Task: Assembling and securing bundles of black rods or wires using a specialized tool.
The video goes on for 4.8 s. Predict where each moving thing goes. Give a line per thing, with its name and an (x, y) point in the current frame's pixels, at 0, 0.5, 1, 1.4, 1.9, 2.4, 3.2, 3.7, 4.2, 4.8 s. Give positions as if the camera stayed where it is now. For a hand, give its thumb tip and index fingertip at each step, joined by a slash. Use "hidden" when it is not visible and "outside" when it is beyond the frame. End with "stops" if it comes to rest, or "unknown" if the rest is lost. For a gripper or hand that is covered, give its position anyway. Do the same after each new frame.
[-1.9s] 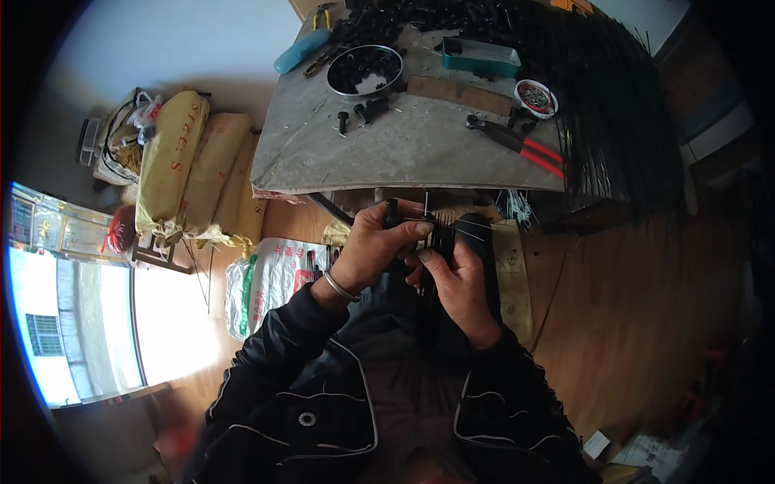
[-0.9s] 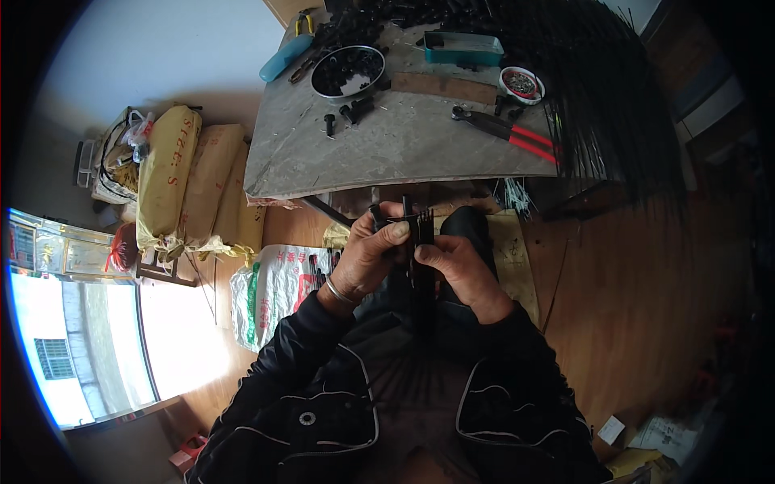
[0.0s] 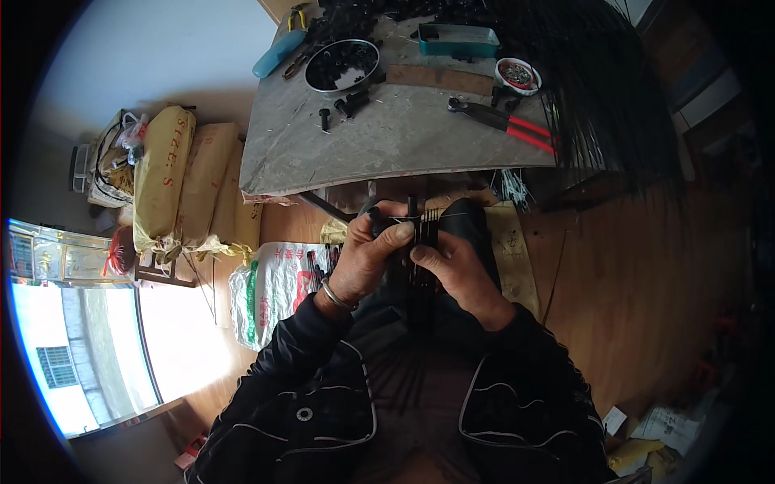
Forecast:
bundle of black umbrella ribs: (419, 264) (413, 259) (425, 256) (426, 253) (424, 252) (423, 253) (414, 254) (417, 254) (423, 262) (436, 241)
black plastic tube sleeve: (375, 219) (366, 195) (415, 163) (418, 163) (410, 158) (411, 165) (399, 172) (402, 179) (416, 187) (439, 165)
left hand: (405, 226)/(409, 210) (351, 155)/(391, 161) (418, 169)/(428, 169) (422, 171)/(431, 162) (415, 171)/(427, 152) (410, 178)/(427, 162) (389, 180)/(410, 168) (408, 226)/(408, 199) (410, 233)/(420, 211) (401, 317)/(443, 239)
right hand: (411, 250)/(410, 248) (400, 239)/(405, 216) (410, 234)/(412, 229) (412, 232)/(414, 227) (411, 226)/(411, 227) (410, 227)/(412, 230) (405, 228)/(404, 228) (406, 239)/(409, 235) (418, 245)/(407, 237) (435, 212)/(429, 209)

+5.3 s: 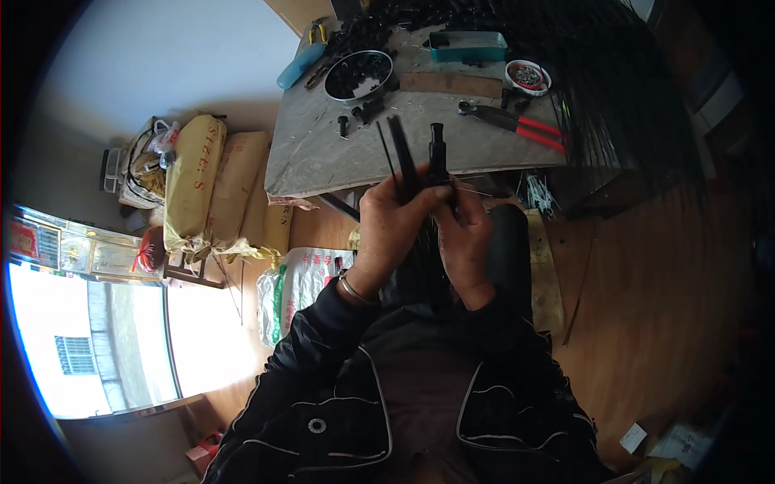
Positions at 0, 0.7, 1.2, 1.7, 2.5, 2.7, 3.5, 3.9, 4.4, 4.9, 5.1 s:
bundle of black umbrella ribs: (424, 230) (420, 239) (410, 236) (412, 241) (419, 243) (419, 243) (418, 242) (415, 243) stops
black plastic tube sleeve: (437, 151) (430, 163) (417, 165) (419, 169) (427, 169) (426, 168) (422, 171) stops
left hand: (440, 189)/(435, 169) (430, 205)/(426, 180) (415, 205)/(411, 182) (416, 211)/(414, 191) (423, 213)/(418, 189) (425, 213)/(421, 188) (424, 214)/(420, 191) (413, 211)/(415, 191) (412, 215)/(414, 192) (426, 214)/(424, 191) (425, 218)/(425, 194)
right hand: (433, 198)/(441, 175) (433, 214)/(431, 219) (422, 216)/(423, 224) (424, 221)/(429, 230) (431, 225)/(437, 232) (430, 226)/(438, 233) (427, 218)/(433, 232) (425, 223)/(429, 234) (430, 226)/(428, 232) (427, 230)/(431, 235) (424, 232)/(431, 238)

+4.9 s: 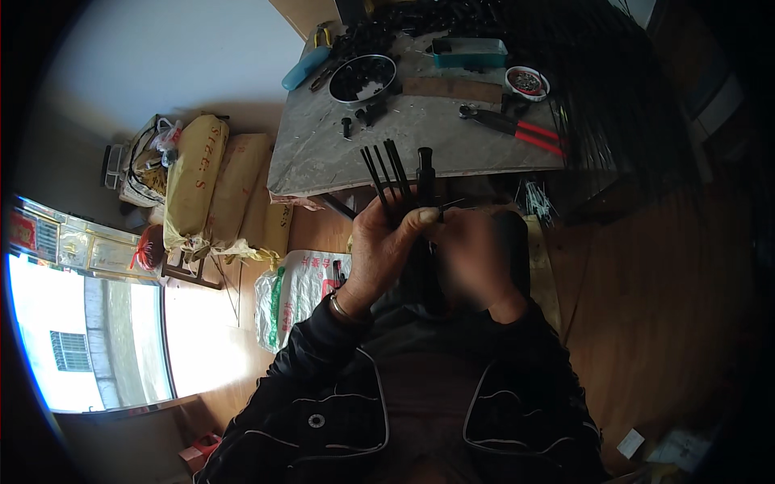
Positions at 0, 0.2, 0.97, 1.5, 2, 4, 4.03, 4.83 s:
bundle of black umbrella ribs: (418, 244) (415, 246) (423, 246) (435, 239) (440, 236) (407, 219) stops
black plastic tube sleeve: (425, 174) (420, 176) (435, 180) (447, 173) (456, 173) (409, 166) (406, 166) (404, 159)
red-handled end-cutting pliers: (510, 126) (510, 126) (510, 126) (510, 126) (510, 126) (508, 125) (505, 123) (501, 208)
left hand: (426, 212)/(424, 190) (425, 216)/(425, 193) (426, 215)/(436, 197) (441, 202)/(459, 191) (444, 197)/(472, 198) (408, 191)/(427, 201) (406, 191)/(424, 204) (406, 182)/(423, 195)
right hand: (426, 229)/(430, 234) (424, 230)/(430, 237) (436, 231)/(438, 235) (443, 224)/(442, 202) (449, 225)/(444, 193) (514, 134)/(524, 131) (511, 135)/(520, 131) (512, 218)/(513, 201)

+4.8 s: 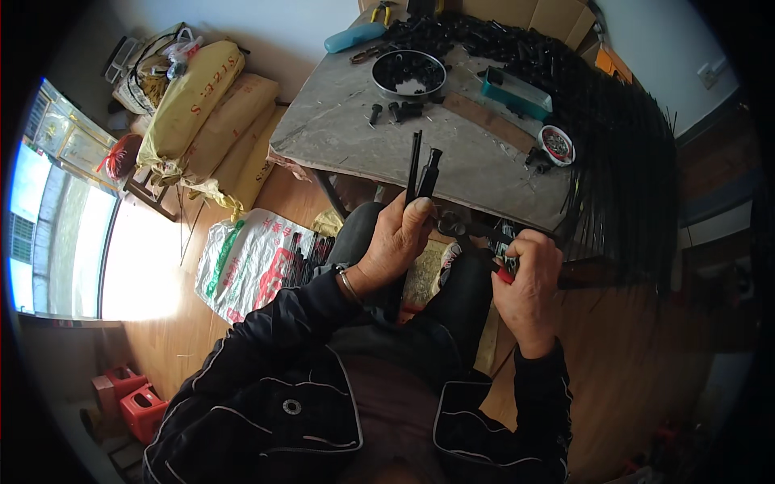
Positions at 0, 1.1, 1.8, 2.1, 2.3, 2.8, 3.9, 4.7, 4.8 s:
bundle of black umbrella ribs: (411, 226) (421, 231) (416, 239) (408, 232) (413, 233) (425, 250) (426, 240) (427, 236) (421, 231)
black plastic tube sleeve: (430, 173) (447, 181) (450, 192) (438, 188) (446, 192) (462, 210) (457, 200) (458, 194) (450, 189)
red-handled end-cutting pliers: (506, 257) (465, 291) (461, 302) (467, 283) (440, 298) (451, 322) (485, 298) (480, 293) (475, 285)
left hand: (425, 197)/(432, 213) (435, 204)/(445, 215) (430, 209)/(444, 225) (418, 202)/(434, 222) (426, 207)/(442, 221) (437, 223)/(450, 252) (435, 209)/(450, 242) (444, 210)/(454, 232) (439, 200)/(456, 228)
right hand: (503, 264)/(515, 252) (461, 322)/(455, 298) (471, 328)/(464, 333) (476, 311)/(476, 274) (436, 322)/(445, 287) (476, 348)/(441, 347) (474, 329)/(481, 339) (474, 321)/(479, 318) (477, 312)/(486, 300)

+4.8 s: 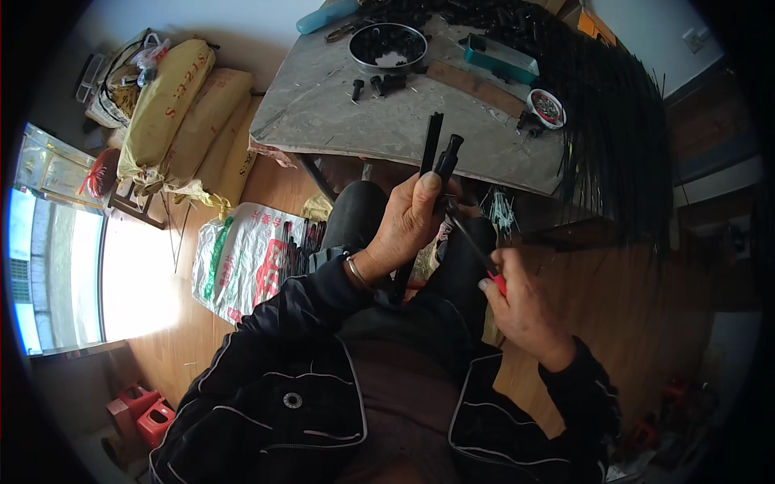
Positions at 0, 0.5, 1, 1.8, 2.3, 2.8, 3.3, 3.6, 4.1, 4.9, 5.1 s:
black plastic tube sleeve: (447, 159) (442, 157) (443, 159) (447, 172) (443, 166) (445, 168) (453, 170) (464, 169) (464, 169) (445, 155) (440, 153)
red-handled end-cutting pliers: (483, 255) (503, 235) (483, 259) (469, 271) (484, 263) (489, 262) (490, 260) (478, 281) (480, 283) (553, 147) (551, 97)
left hand: (437, 171)/(456, 198) (449, 181)/(444, 205) (454, 182)/(449, 205) (438, 178)/(452, 211) (439, 178)/(447, 207) (439, 181)/(452, 210) (443, 182)/(455, 208) (449, 174)/(465, 213) (448, 173)/(466, 214) (431, 156)/(452, 197) (430, 154)/(451, 195)
right hand: (485, 284)/(493, 271) (521, 260)/(532, 237) (488, 272)/(507, 263) (465, 309)/(464, 291) (483, 295)/(481, 272) (502, 288)/(493, 269) (486, 280)/(483, 257) (477, 293)/(452, 300) (474, 293)/(452, 290) (547, 156)/(547, 155) (550, 107)/(559, 109)

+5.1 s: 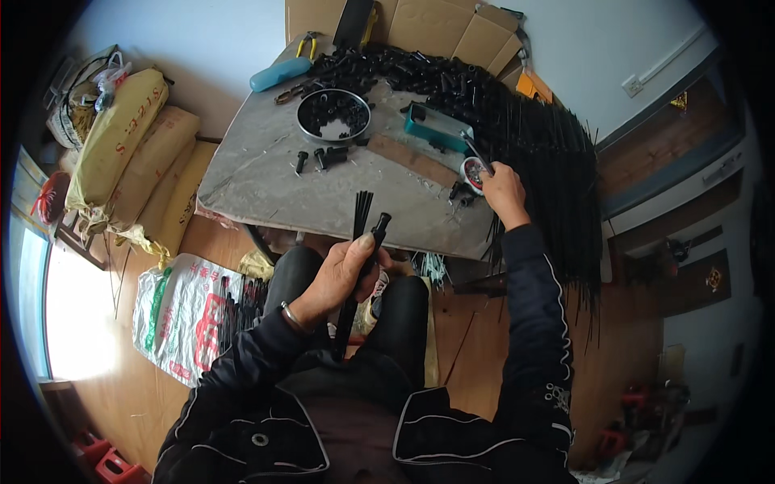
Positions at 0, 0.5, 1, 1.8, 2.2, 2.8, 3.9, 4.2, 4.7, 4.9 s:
bundle of black umbrella ribs: (357, 270) (362, 260) (355, 267) (342, 277) (332, 278) (347, 265) (346, 275) (333, 276) (336, 284) (339, 283)
black plastic tube sleeve: (378, 231) (385, 224) (376, 225) (359, 231) (346, 228) (363, 222) (363, 231) (347, 228) stops
red-handled end-cutting pliers: (483, 162) (487, 150) (432, 242) (399, 267) (449, 203) (480, 159) (435, 222) (395, 258) (394, 270) (394, 271)
left hand: (369, 234)/(388, 268) (377, 228)/(392, 258) (368, 237)/(387, 251) (349, 245)/(368, 251) (336, 241)/(365, 249) (358, 231)/(379, 242) (357, 245)/(377, 253) (339, 247)/(363, 246) (341, 252)/(362, 252) (342, 252)/(365, 250)
right hand: (482, 172)/(490, 173) (483, 163)/(492, 164) (430, 231)/(421, 250) (376, 256)/(366, 260) (429, 207)/(427, 212) (478, 172)/(485, 169) (421, 212)/(415, 222) (372, 250)/(367, 267) (367, 260)/(360, 270) (368, 260)/(360, 271)

